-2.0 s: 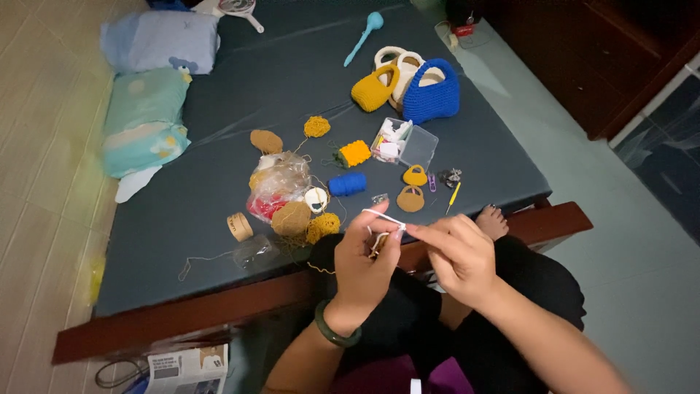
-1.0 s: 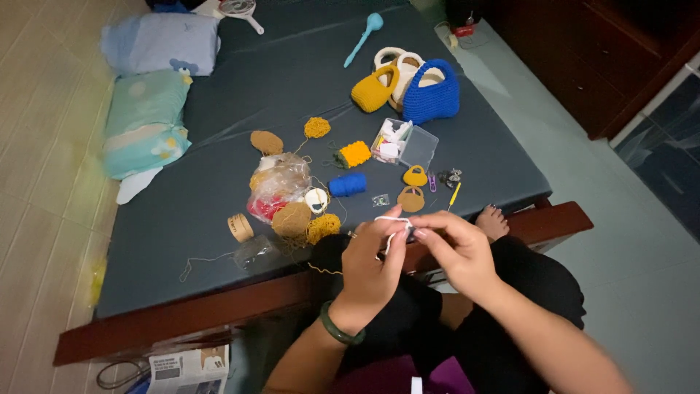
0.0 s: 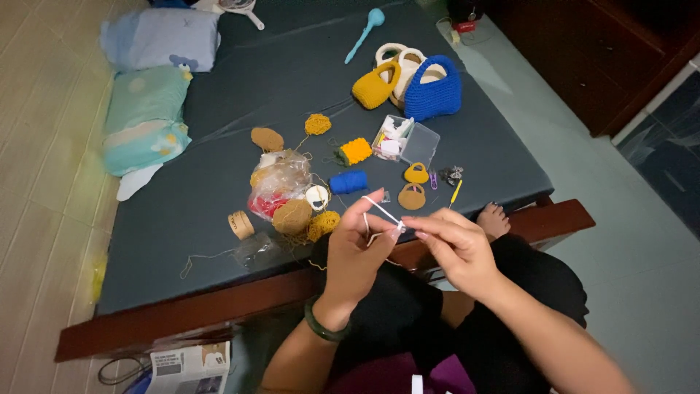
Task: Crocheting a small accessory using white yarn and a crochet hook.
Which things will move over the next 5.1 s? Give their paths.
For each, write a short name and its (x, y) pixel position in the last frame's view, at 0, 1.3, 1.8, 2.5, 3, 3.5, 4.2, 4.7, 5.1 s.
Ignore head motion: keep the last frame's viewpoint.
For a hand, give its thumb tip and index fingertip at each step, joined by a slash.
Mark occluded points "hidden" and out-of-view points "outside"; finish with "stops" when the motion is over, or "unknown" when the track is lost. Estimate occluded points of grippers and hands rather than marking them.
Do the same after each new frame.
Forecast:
left hand: (396, 234)/(378, 192) (393, 239)/(381, 200) (393, 238)/(381, 199) (394, 231)/(388, 204) (405, 234)/(390, 204) (397, 231)/(383, 200) (400, 234)/(380, 200) (406, 233)/(389, 202) (407, 232)/(391, 201)
right hand: (419, 232)/(406, 221) (423, 235)/(406, 226) (431, 234)/(405, 230) (431, 234)/(406, 227) (436, 231)/(408, 223) stops

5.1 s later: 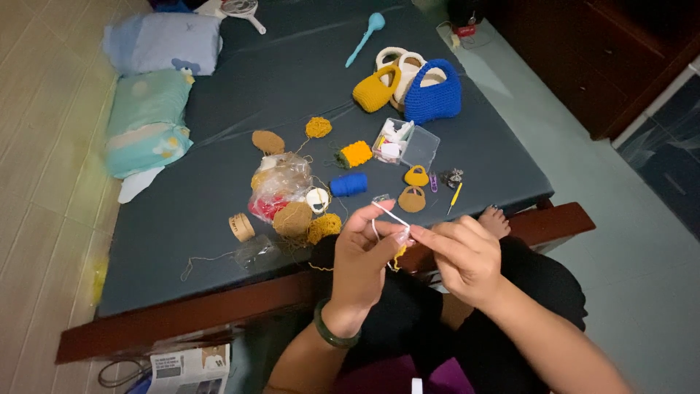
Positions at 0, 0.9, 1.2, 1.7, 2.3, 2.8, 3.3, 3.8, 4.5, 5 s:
small white and yellow crochet piece: (401, 241) (408, 227) (406, 231) (399, 230) (398, 233) (397, 235) (394, 239) (391, 240) (392, 237) (394, 235)
left hand: (406, 234)/(390, 203) (403, 228)/(382, 194) (403, 232)/(380, 186) (394, 236)/(381, 188) (387, 236)/(378, 190) (396, 240)/(381, 194) (395, 242)/(393, 210) (396, 240)/(380, 196) stops
right hand: (436, 235)/(413, 232) (423, 228)/(417, 220) (423, 228)/(415, 224) (430, 231)/(411, 225) (423, 238)/(405, 226) (425, 238)/(405, 226) (427, 236)/(410, 230) (439, 238)/(410, 235) stops

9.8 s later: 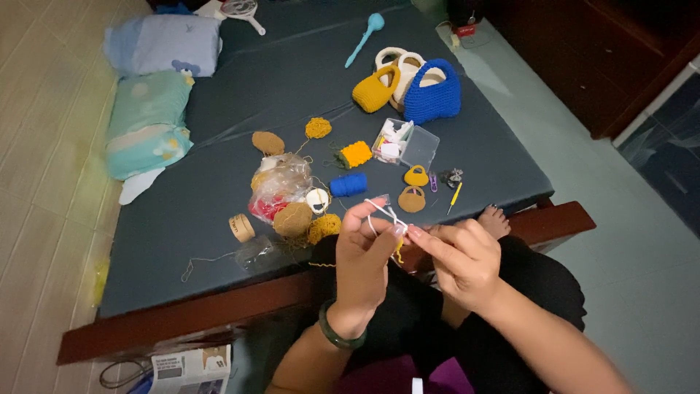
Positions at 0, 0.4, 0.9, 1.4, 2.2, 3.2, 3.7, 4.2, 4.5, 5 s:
left hand: (403, 229)/(385, 201) (402, 227)/(383, 200) (399, 231)/(369, 195) (406, 233)/(399, 218) (393, 238)/(369, 191) (392, 242)/(377, 198) (393, 247)/(378, 199) (390, 243)/(378, 200) (391, 241)/(377, 203) (395, 239)/(378, 202)
right hand: (433, 239)/(412, 234) (432, 238)/(412, 235) (431, 231)/(411, 225) (426, 230)/(414, 226) (417, 229)/(404, 223) (419, 237)/(401, 221) (422, 236)/(405, 229) (433, 239)/(410, 235) (435, 239)/(410, 236) (436, 235)/(414, 231)

